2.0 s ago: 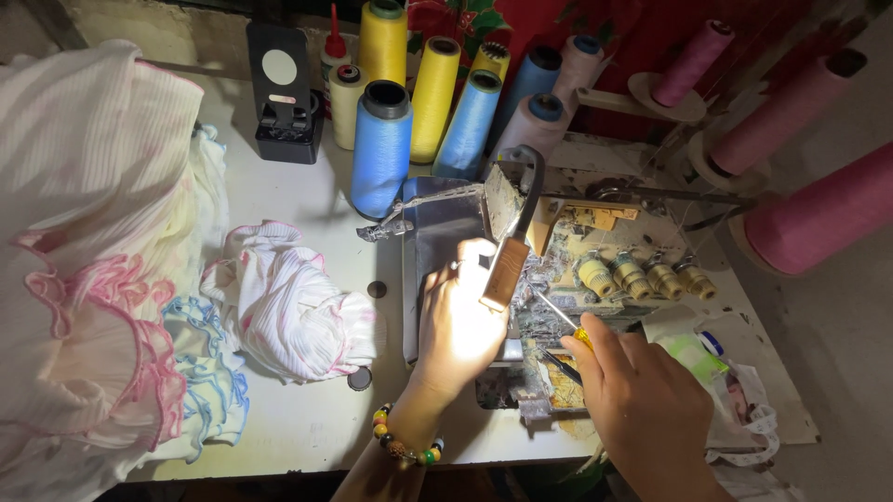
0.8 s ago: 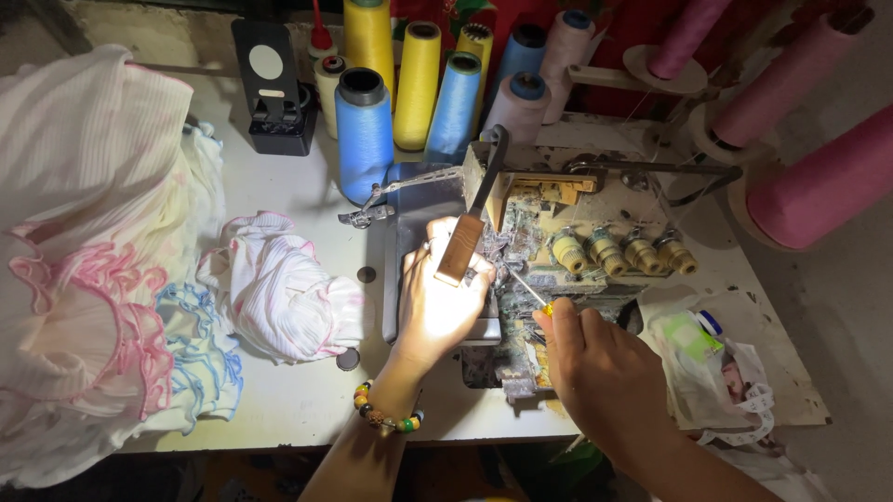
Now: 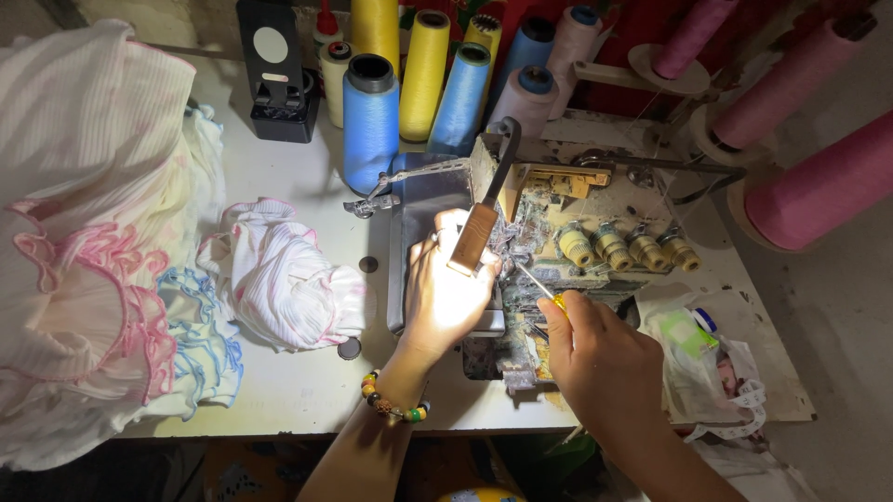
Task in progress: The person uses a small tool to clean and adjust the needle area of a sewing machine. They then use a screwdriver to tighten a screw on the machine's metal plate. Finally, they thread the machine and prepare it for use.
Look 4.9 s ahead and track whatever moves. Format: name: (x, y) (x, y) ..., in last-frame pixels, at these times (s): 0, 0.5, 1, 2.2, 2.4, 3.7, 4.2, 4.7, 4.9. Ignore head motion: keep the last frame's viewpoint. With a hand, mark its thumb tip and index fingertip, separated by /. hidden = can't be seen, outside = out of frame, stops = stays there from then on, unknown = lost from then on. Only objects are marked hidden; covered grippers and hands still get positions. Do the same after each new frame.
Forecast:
yellow-handled screwdriver: (558, 301) (560, 301) (561, 303) (563, 306) (560, 306) hidden hidden (838, 493) (856, 486)
left hand: (490, 260)/(470, 223) (489, 261)/(470, 225) (491, 262)/(471, 225) (493, 259)/(469, 220) (495, 251)/(461, 212) (466, 249)/(462, 227) (492, 255)/(475, 243) (493, 269)/(493, 269) (492, 268)/(484, 265)

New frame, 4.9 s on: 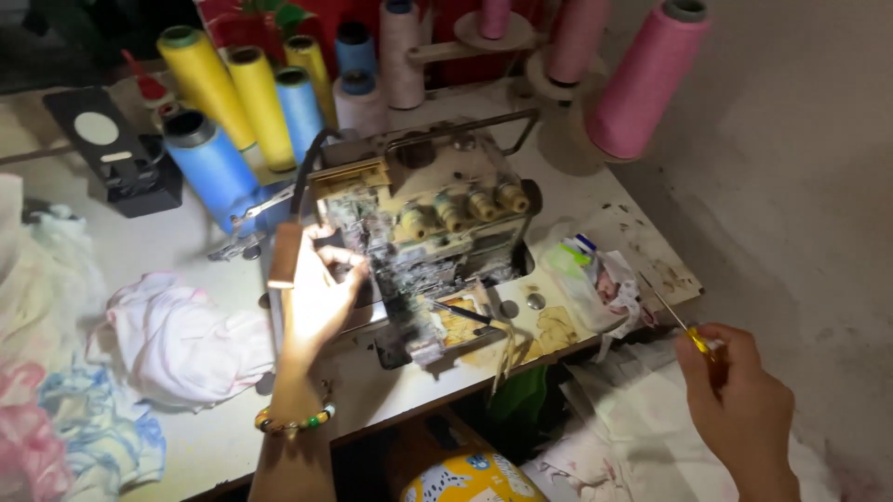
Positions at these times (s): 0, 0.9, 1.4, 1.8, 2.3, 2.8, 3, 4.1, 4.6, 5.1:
yellow-handled screwdriver: (696, 339) (587, 282) stops
thin white thread: hidden hidden hidden hidden (340, 324) (363, 309) (364, 346) (386, 359) (365, 358) (357, 363)
left hand: (363, 263)/(356, 264) (354, 272)/(346, 252) (345, 269)/(316, 230) (332, 267)/(339, 272) (331, 339)/(343, 333) (377, 360)/(356, 344) (344, 350)/(330, 295) (403, 401)/(407, 397) (370, 409)/(369, 407) (356, 407)/(356, 407)
right hand: (685, 347)/(700, 338) (618, 273)/(623, 256) unknown

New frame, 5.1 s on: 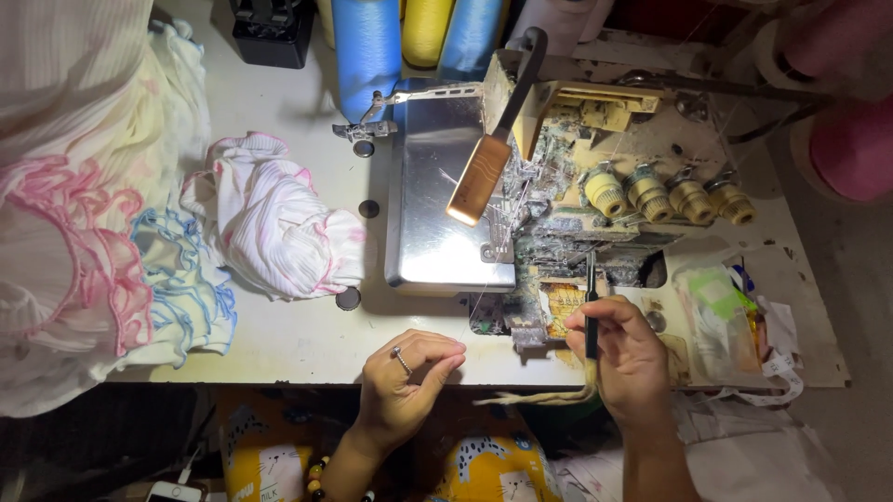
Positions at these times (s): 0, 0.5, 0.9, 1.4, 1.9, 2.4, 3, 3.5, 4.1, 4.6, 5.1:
black tweezers with cord: (590, 300) (572, 281) (568, 279) (557, 289) (575, 284) (590, 284) (592, 284) (591, 292) (541, 274) (578, 307) (588, 302)
right hand: (571, 341)/(585, 312) (552, 281)/(571, 279) (547, 269)/(564, 270) (540, 281)/(553, 283) (547, 260)/(556, 262) (567, 259)/(583, 263) (572, 261)/(589, 266) (576, 264)/(586, 271) (531, 270)/(536, 276) (553, 285)/(567, 290) (568, 275)/(575, 283)

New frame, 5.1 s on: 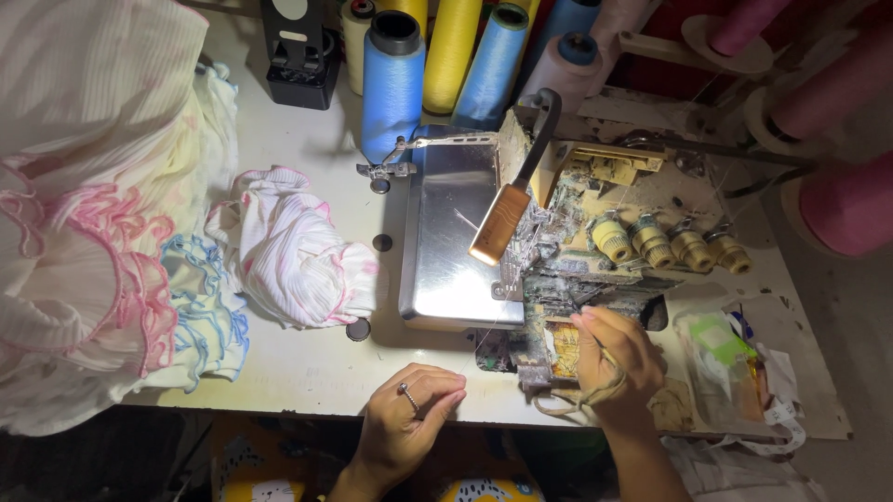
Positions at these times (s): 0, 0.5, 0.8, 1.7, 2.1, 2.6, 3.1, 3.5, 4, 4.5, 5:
black tweezers with cord: (594, 339) (594, 349) (569, 364) (672, 420) (619, 403) (581, 335) stops
thin white thread: (480, 342) (481, 340) (484, 338) (497, 323) (503, 320) (497, 328) stops
left hand: (460, 391)/(461, 391) (461, 392)/(462, 392) (481, 400)/(474, 386) (509, 357)/(490, 360) (480, 358)/(490, 337) (488, 362)/(491, 347) stops
right hand: (575, 312)/(583, 321) (570, 326)/(581, 331) (545, 351)/(554, 347) (664, 402)/(643, 402) (619, 407)/(599, 388) (566, 325)/(581, 322) (558, 317)/(572, 320) (559, 318)/(571, 326) (559, 319)/(572, 325) (553, 321)/(566, 328) (559, 318)/(573, 325)

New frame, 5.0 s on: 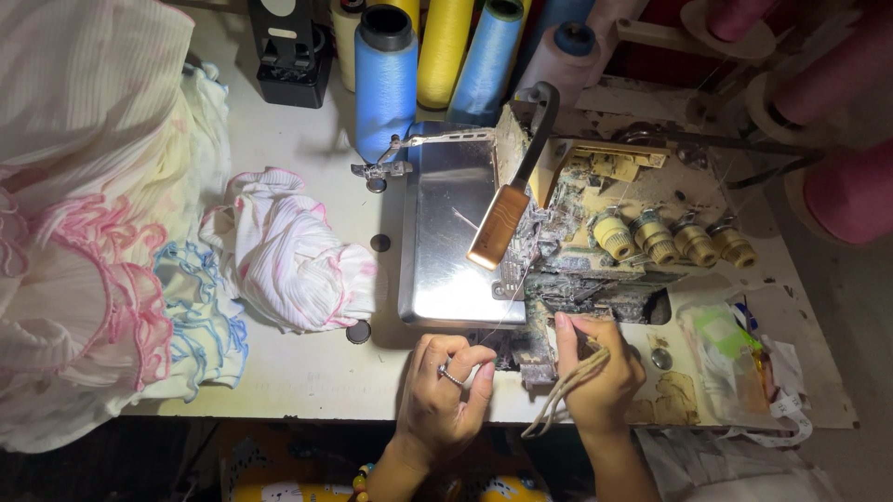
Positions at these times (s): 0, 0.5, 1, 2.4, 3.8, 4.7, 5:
black tweezers with cord: (578, 335) (596, 376) hidden (659, 422) (600, 448) (548, 454) (552, 455)
thin white thread: (491, 332) (490, 333) (501, 322) hidden (531, 362) (541, 372) (541, 372)
left hand: (486, 364)/(489, 356) (512, 376)/(514, 360) (522, 372)/(514, 359) (493, 270)/(537, 255) (511, 404)/(512, 411) (498, 396)/(493, 405) (500, 391)/(494, 400)
right hand: (562, 317)/(576, 324) (571, 353)/(581, 356) (631, 405)/(613, 401) (628, 392)/(636, 382) (618, 480)/(603, 434) (546, 461)/(555, 467) (552, 461)/(561, 468)

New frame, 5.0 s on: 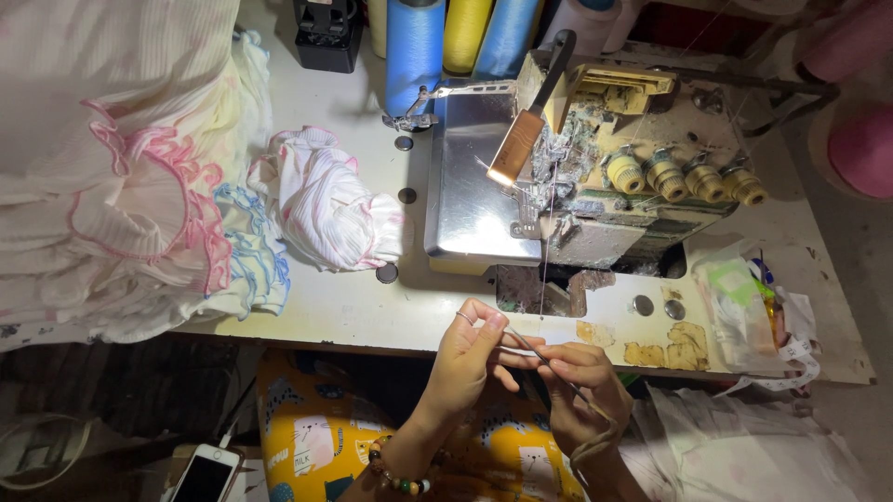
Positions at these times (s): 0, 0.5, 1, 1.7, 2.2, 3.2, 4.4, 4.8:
black tweezers with cord: (547, 363) (603, 315) (562, 242) (553, 241) (553, 245) (593, 252) (617, 252) (717, 318)
thin white thread: (541, 296) (546, 259) hidden hidden hidden hidden hidden hidden
left hand: (503, 316)/(499, 327) (452, 267)/(438, 295) (515, 182)/(504, 147) (494, 176)/(502, 150) (517, 189)/(509, 156) (519, 191)/(505, 157) (434, 131)/(450, 123) (478, 167)/(494, 136)
right hand: (547, 368)/(554, 373) (591, 314)/(599, 306) (548, 224)/(554, 233) (543, 236)/(552, 239) (538, 234)/(548, 241) (580, 242)/(599, 243) (605, 250)/(623, 242) (771, 339)/(748, 309)

